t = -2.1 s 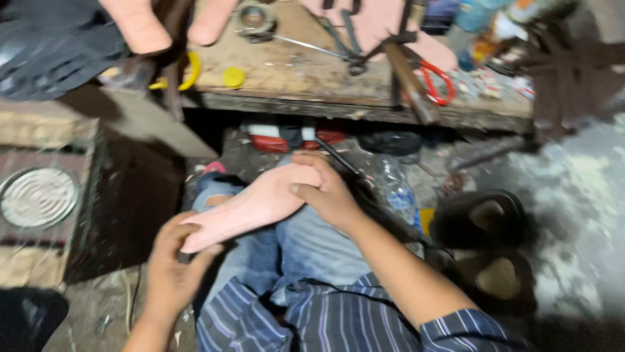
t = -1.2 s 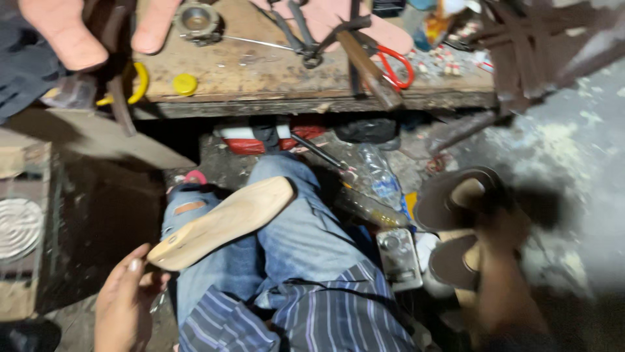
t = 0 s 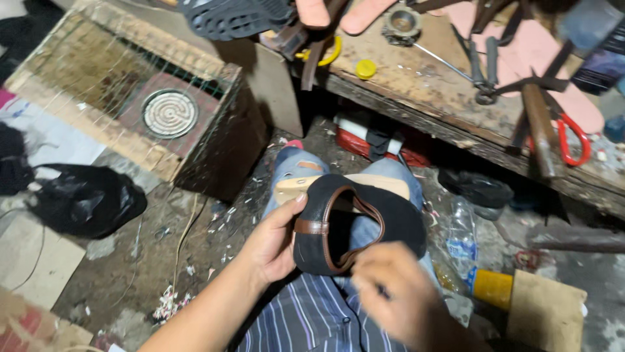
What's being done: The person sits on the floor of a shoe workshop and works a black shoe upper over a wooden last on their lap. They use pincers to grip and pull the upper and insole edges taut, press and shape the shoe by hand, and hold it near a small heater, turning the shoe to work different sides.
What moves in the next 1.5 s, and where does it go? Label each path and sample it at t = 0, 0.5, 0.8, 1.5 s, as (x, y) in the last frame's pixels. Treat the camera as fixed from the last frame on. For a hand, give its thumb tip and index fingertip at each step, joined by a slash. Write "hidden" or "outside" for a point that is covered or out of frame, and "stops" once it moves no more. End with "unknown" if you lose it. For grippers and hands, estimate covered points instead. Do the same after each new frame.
black shoe upper with brown trim: (359, 225) (311, 240) (312, 226) (283, 245)
black shoe upper with brown trim: (376, 220) (325, 232) (304, 280) (483, 249)
left hand: (300, 196)/(326, 195) (272, 213)/(295, 211) (263, 221)/(275, 226) (216, 212)/(226, 218)
right hand: (353, 284)/(358, 270) (375, 252)/(379, 226) (373, 301)/(373, 291) (562, 259)/(557, 255)

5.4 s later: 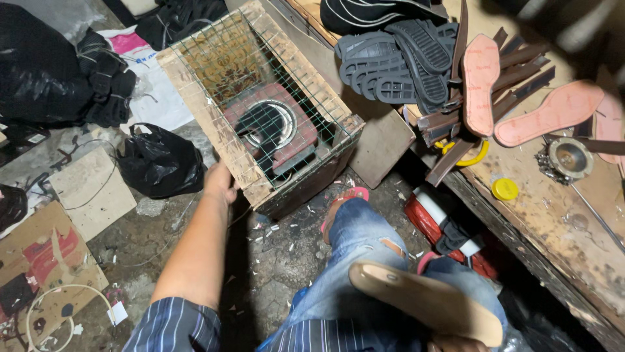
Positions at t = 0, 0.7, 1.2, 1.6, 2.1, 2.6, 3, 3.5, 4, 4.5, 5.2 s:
wooden shoe last with pink insole: (428, 301) (440, 332) (440, 332) (440, 332) (440, 332) (440, 332) (447, 333) outside outside outside outside
black shoe upper with brown trim: (260, 129) (363, 249) (402, 289) (447, 333) (459, 315) (459, 316) (461, 320) outside stops
left hand: (233, 139)/(239, 148) (279, 276)/(297, 250) (324, 286)/(343, 272) (366, 328)/(375, 269) (391, 283)/(386, 240) (374, 262)/(356, 242) (365, 270)/(352, 254) (391, 278)/(395, 281) (395, 288)/(397, 277) (389, 282)/(387, 271) (380, 273)/(374, 264)
right hand: (442, 344)/(447, 336) (394, 326)/(397, 283) outside outside (520, 336)/(523, 319) (507, 321)/(510, 324) (503, 331)/(507, 333) outside outside outside outside

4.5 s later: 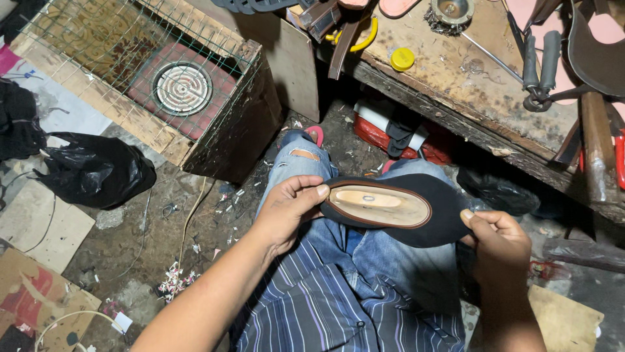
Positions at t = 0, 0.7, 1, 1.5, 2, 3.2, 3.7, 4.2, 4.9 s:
wooden shoe last with pink insole: (381, 205) (378, 205) (360, 204) (259, 233) (276, 259) (282, 232) (275, 244) (291, 236) (337, 233)
black shoe upper with brown trim: (432, 210) (432, 213) (411, 194) (362, 192) (357, 220) (319, 156) (340, 174) (352, 169) (372, 170)
left hand: (322, 189)/(323, 182) (316, 186)/(312, 181) (309, 205)/(308, 186) (386, 212)/(350, 169) (314, 200)/(328, 172) (295, 151)/(320, 173) (349, 216)/(359, 192) (364, 222)/(370, 177) (366, 211)/(375, 190)
right hand: (471, 215)/(472, 215) (474, 217)/(473, 217) (474, 195)/(480, 188) (382, 209)/(392, 185) (357, 182)/(351, 166) (345, 195)/(342, 173) (370, 179)/(355, 174) (380, 162)/(384, 159) (391, 200)/(393, 191)

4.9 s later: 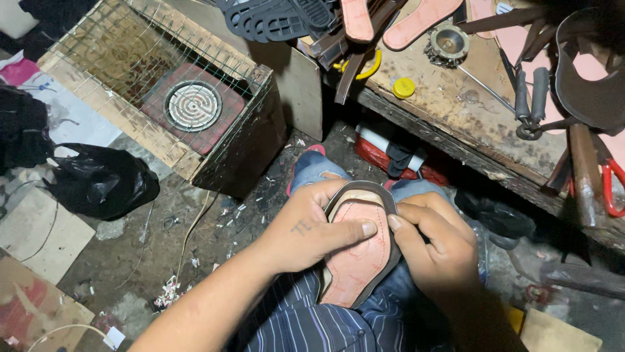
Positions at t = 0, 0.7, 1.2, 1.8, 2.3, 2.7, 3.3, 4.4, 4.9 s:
wooden shoe last with pink insole: (357, 252) (320, 188) (313, 185) (328, 179) (318, 176) (325, 191) (343, 212) (358, 191) (326, 177)
black shoe upper with brown trim: (376, 193) (334, 146) (326, 142) (340, 143) (340, 146) (345, 157) (401, 241) (379, 166) (332, 112)
grey-handled pincers: (529, 104) (531, 92) (562, 83) (552, 102) (463, 215) (401, 295) (451, 302) (396, 199) (344, 145)
left hand: (371, 231)/(379, 211) (324, 171)/(323, 147) (316, 164)/(315, 142) (326, 169)/(327, 142) (311, 158)/(306, 126) (327, 177)/(324, 146) (407, 267)/(412, 247) (365, 177)/(374, 149) (321, 113)/(326, 103)
right hand: (394, 221)/(396, 213) (510, 107)/(541, 106) (557, 73)/(550, 89) (582, 102)/(588, 83) (482, 296)/(475, 283) (402, 313)/(400, 296) (445, 336)/(437, 310) (390, 220)/(403, 204) (339, 154)/(355, 146)

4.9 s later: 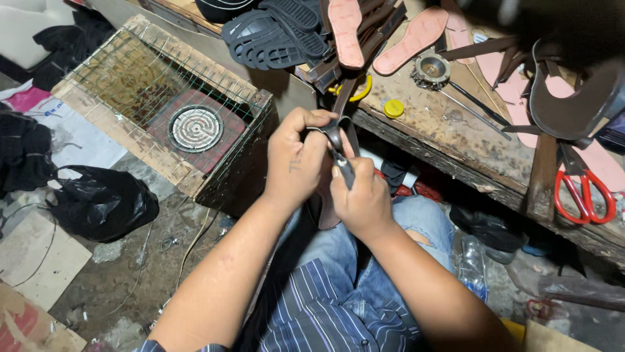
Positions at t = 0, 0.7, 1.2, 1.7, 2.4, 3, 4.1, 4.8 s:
wooden shoe last with pink insole: (325, 191) (322, 190) (319, 186) (370, 189) (388, 263) (383, 264) (399, 247) (348, 205)
black shoe upper with brown trim: (330, 132) (314, 167) (309, 146) (361, 168) (430, 249) (421, 262) (438, 225) (347, 192)
grey-handled pincers: (342, 161) (330, 211) (345, 218) (420, 324) (420, 324) (420, 324) (420, 324) (436, 297)
wooden-handled hammer: (542, 171) (542, 171) (542, 171) (542, 171) (532, 207) (460, 260) (541, 161) (547, 177)
left hand: (320, 133)/(324, 124) (301, 164)/(301, 155) (300, 151)/(293, 142) (354, 174)/(351, 154) (426, 229)/(424, 209) (415, 234)/(429, 221) (428, 226)/(427, 195) (358, 213)/(361, 183)
right hand: (336, 170)/(351, 163) (332, 230)/(347, 212) (354, 245)/(362, 224) (505, 239)/(534, 221) (492, 255)/(499, 239) (456, 279)/(461, 264) (538, 185)/(553, 168) (424, 306)/(414, 278)

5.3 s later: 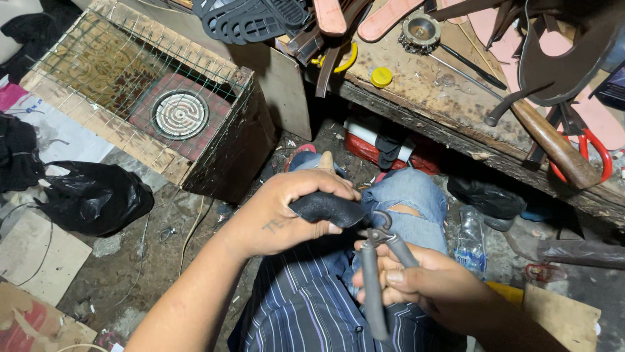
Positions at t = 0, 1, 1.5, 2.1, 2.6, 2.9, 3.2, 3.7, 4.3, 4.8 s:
wooden shoe last with pink insole: (327, 166) (347, 193) (344, 181) (354, 198) (357, 198) (359, 199) (361, 197) (349, 202) (382, 170) (336, 202)
black shoe upper with brown trim: (327, 208) (351, 184) (352, 200) (344, 182) (353, 188) (357, 185) (358, 182) (344, 189) (367, 163) (373, 219)
grey-handled pincers: (381, 252) (323, 214) (351, 245) (339, 211) (338, 226) (339, 227) (351, 232) (348, 227) (435, 225) (433, 240)
left hand: (338, 234)/(347, 200) (296, 207)/(309, 182) (303, 235)/(318, 201) (309, 204)/(312, 183) (312, 220)/(315, 191) (323, 205)/(324, 189) (321, 206)/(322, 191) (300, 231)/(313, 193) (379, 183)/(378, 150) (401, 228)/(419, 191)
right hand: (397, 278)/(363, 261) (322, 242)/(325, 236) (348, 268)/(340, 233) (335, 227)/(343, 203) (344, 251)/(352, 233) (345, 250)/(352, 231) (356, 251)/(359, 228) (352, 245)/(360, 226) (418, 234)/(413, 210) (432, 261)/(437, 225)

